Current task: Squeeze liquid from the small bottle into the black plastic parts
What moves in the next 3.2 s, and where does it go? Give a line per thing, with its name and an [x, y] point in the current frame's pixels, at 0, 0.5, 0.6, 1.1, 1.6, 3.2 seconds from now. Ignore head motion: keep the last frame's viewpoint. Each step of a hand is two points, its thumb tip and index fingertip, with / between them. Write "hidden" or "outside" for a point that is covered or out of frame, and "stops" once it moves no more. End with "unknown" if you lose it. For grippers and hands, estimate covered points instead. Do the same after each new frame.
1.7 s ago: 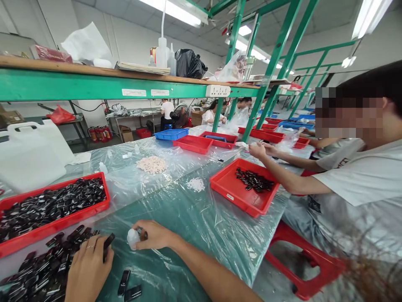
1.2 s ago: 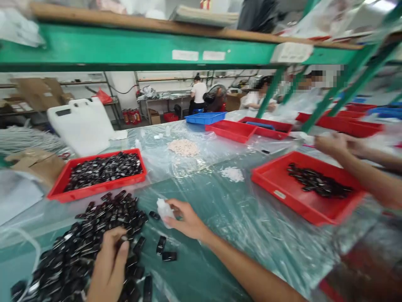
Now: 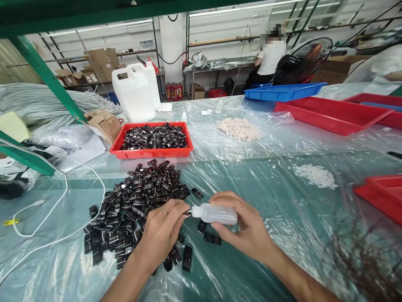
small translucent squeeze bottle: [216, 214] [221, 217] [222, 217] [223, 219] [224, 227] [233, 182]
black plastic part: [187, 212] [189, 214] [190, 214] [191, 216] [192, 216] [211, 231]
left hand: [185, 213]/[188, 208] [188, 214]/[190, 211] [187, 215]/[191, 211] [188, 217]/[193, 214] [189, 218]/[194, 216] [206, 235]/[212, 228]
right hand: [210, 220]/[208, 207] [212, 225]/[216, 210] [213, 224]/[217, 210] [217, 225]/[221, 209] [219, 233]/[224, 209] [237, 179]/[226, 178]

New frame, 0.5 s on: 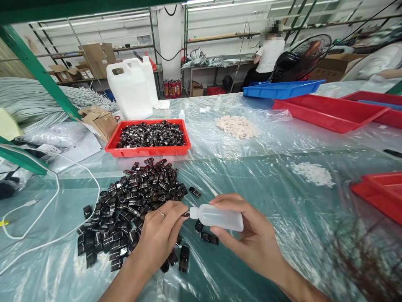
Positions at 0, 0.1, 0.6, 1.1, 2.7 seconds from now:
small translucent squeeze bottle: [218, 217] [219, 218] [220, 219] [221, 228] [230, 181]
black plastic part: [185, 215] [186, 214] [187, 216] [188, 216] [208, 232]
left hand: [184, 215]/[187, 211] [184, 215]/[187, 211] [184, 217]/[190, 214] [186, 218]/[191, 216] [202, 236]/[209, 228]
right hand: [209, 226]/[213, 210] [210, 225]/[213, 210] [214, 226]/[218, 209] [215, 234]/[221, 210] [235, 178]/[224, 177]

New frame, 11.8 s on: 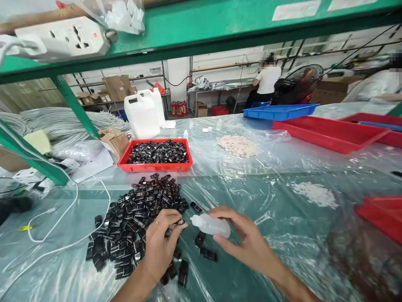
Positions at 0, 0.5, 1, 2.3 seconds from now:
small translucent squeeze bottle: [212, 225] [213, 227] [213, 241] [216, 238]
black plastic part: [178, 223] [184, 224] [188, 222] [189, 224]
left hand: [186, 224]/[184, 222] [188, 225]/[185, 222] [188, 223]/[192, 222] [188, 223]/[193, 220]
right hand: [211, 236]/[209, 220] [215, 234]/[207, 221] [218, 244]/[208, 238] [222, 242]/[213, 234]

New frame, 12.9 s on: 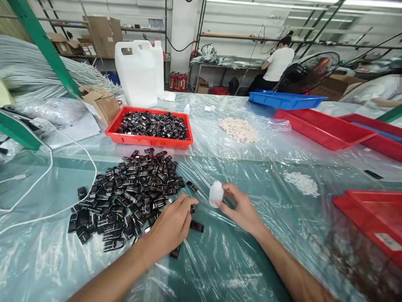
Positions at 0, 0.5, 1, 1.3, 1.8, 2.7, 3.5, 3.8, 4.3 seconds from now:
small translucent squeeze bottle: [216, 194] [218, 206] [219, 210] [225, 213] [228, 216] [229, 222] [230, 199] [230, 200] [223, 207]
black plastic part: [192, 210] [185, 199] [191, 206] [193, 207] [195, 210] [197, 213] [188, 212] [193, 211] [193, 211]
left hand: [188, 211]/[199, 203] [189, 202]/[193, 195] [191, 207]/[195, 204] [191, 206]/[197, 205] [193, 210]/[198, 208] [193, 210]/[200, 210] [191, 215]/[192, 210] [197, 213]/[201, 210] [199, 210]/[197, 209]
right hand: [215, 200]/[218, 195] [215, 213]/[216, 202] [217, 217]/[217, 206] [223, 222]/[221, 207] [227, 224]/[225, 211] [230, 233]/[228, 212] [237, 196]/[225, 196] [235, 198]/[223, 197] [225, 212]/[217, 204]

